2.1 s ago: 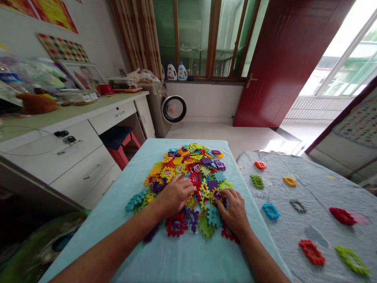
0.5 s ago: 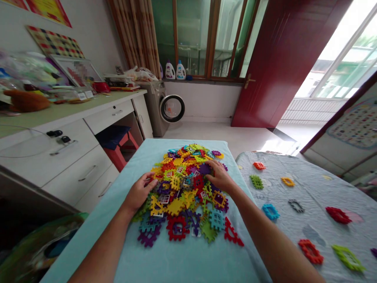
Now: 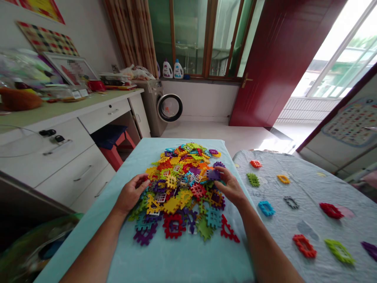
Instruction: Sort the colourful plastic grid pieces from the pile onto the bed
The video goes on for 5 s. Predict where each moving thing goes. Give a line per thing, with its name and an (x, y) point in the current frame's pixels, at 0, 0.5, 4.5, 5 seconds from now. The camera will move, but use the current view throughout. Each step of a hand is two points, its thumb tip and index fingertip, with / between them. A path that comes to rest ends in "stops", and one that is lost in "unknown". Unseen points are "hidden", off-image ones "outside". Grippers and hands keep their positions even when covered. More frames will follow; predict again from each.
dark purple solid grid piece: (213, 175) (214, 179) outside outside
right hand: (215, 182)/(214, 169) (214, 187)/(214, 172) (289, 234)/(296, 222) outside

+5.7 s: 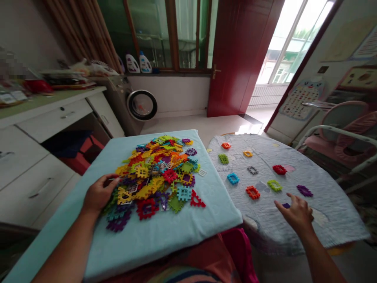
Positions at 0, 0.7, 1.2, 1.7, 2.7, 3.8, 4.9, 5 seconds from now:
dark purple solid grid piece: hidden hidden hidden hidden (178, 170) (178, 170) (185, 169) (185, 169)
left hand: (118, 180)/(117, 177) (115, 179)/(115, 176) (121, 180)/(120, 177) (123, 180)/(123, 177) (135, 184)/(134, 171) (136, 186)/(139, 178) (110, 179)/(109, 180) (112, 181)/(111, 181)
right hand: (276, 199)/(284, 194) (185, 172)/(187, 159) (179, 174)/(176, 170) (177, 175)/(173, 173) (165, 186)/(153, 185) (178, 174)/(181, 169) (188, 177)/(188, 175) (185, 185)/(185, 178)

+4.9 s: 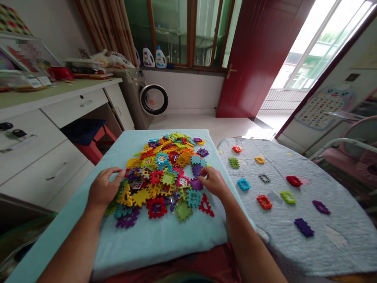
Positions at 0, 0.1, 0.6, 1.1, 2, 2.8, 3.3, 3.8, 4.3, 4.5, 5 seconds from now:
light purple solid grid piece: (197, 184) (196, 183) (203, 180) (207, 177) (215, 191) (216, 190) (248, 186) (267, 198) (282, 204) (306, 202) (325, 206)
left hand: (124, 172)/(123, 172) (125, 173)/(124, 173) (124, 173)/(122, 174) (116, 174)/(113, 174) (114, 171)/(112, 172) (202, 192)/(207, 180) (164, 189)/(167, 177) (199, 192)/(204, 179) (248, 218)/(245, 204) (241, 210)/(241, 198) (232, 200)/(234, 189)
right hand: (200, 178)/(200, 176) (196, 186)/(197, 178) (201, 175)/(202, 176) (206, 172)/(205, 169) (223, 199)/(212, 182) (214, 198)/(216, 184) (246, 192)/(249, 182) (263, 200)/(267, 195) (279, 206)/(283, 201) (301, 202)/(309, 202) (318, 203)/(329, 208)

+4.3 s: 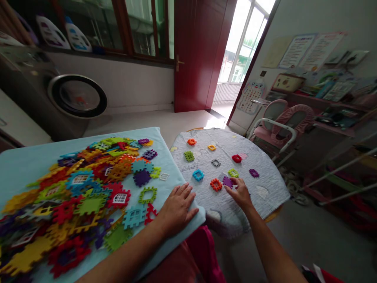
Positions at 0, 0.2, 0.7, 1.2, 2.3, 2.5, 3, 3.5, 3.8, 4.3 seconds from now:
light purple solid grid piece: (228, 182) (244, 174) (256, 171) (253, 172) stops
left hand: (198, 210)/(196, 196) (193, 203)/(193, 191) (183, 198)/(186, 185) (183, 198)/(185, 185) (128, 194)/(133, 187) (116, 190)/(111, 177) (115, 193)/(114, 176) (111, 190)/(107, 179) (116, 194)/(113, 178) (100, 185)/(107, 178)
right hand: (226, 185)/(229, 180) (241, 175)/(246, 173) (252, 171)/(259, 173) (253, 170)/(262, 172) (148, 180)/(143, 171) (146, 181)/(140, 175) (148, 179)/(145, 174) (151, 179)/(148, 174) (147, 184)/(146, 175) (151, 179)/(149, 174)

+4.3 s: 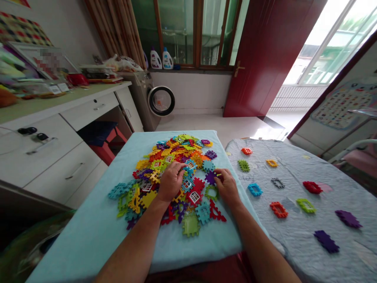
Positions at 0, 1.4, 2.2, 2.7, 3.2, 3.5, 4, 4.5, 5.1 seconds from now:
dark purple solid grid piece: (211, 178) (218, 177) (216, 181) (224, 179) (232, 187) (239, 187) (303, 222) (330, 243) (336, 243)
left hand: (183, 170)/(187, 166) (198, 185)/(199, 179) (212, 226)/(216, 204) (211, 216)/(215, 204) (210, 215)/(213, 205) (207, 211)/(212, 205) stops
right hand: (216, 178)/(213, 172) (217, 181)/(218, 173) (213, 184)/(214, 175) (227, 175)/(226, 172) (232, 194)/(229, 179) (233, 193)/(236, 178) (294, 221)/(302, 214) (321, 240)/(334, 235) (327, 239)/(342, 238)

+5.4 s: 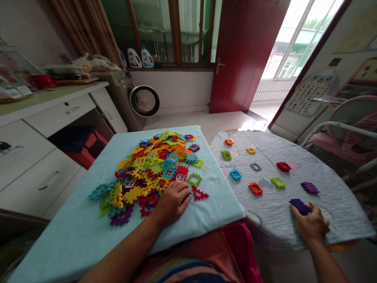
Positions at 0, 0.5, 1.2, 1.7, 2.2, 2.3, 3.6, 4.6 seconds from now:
teal solid grid piece: (191, 159) (191, 159) (191, 158) (187, 163) (188, 162) (188, 162) (196, 160) (184, 169)
left hand: (190, 197)/(193, 194) (183, 191)/(187, 190) (184, 193)/(185, 196) (183, 193)/(183, 196) (182, 193)/(183, 195) (182, 192)/(183, 195) (183, 192)/(185, 194) (185, 197)/(188, 196)
right hand: (293, 204)/(308, 201) (263, 186)/(268, 179) (193, 165)/(192, 151) (194, 169)/(188, 156) (194, 166)/(193, 153) (194, 166)/(193, 152) (199, 165)/(200, 152) (195, 168)/(190, 162)

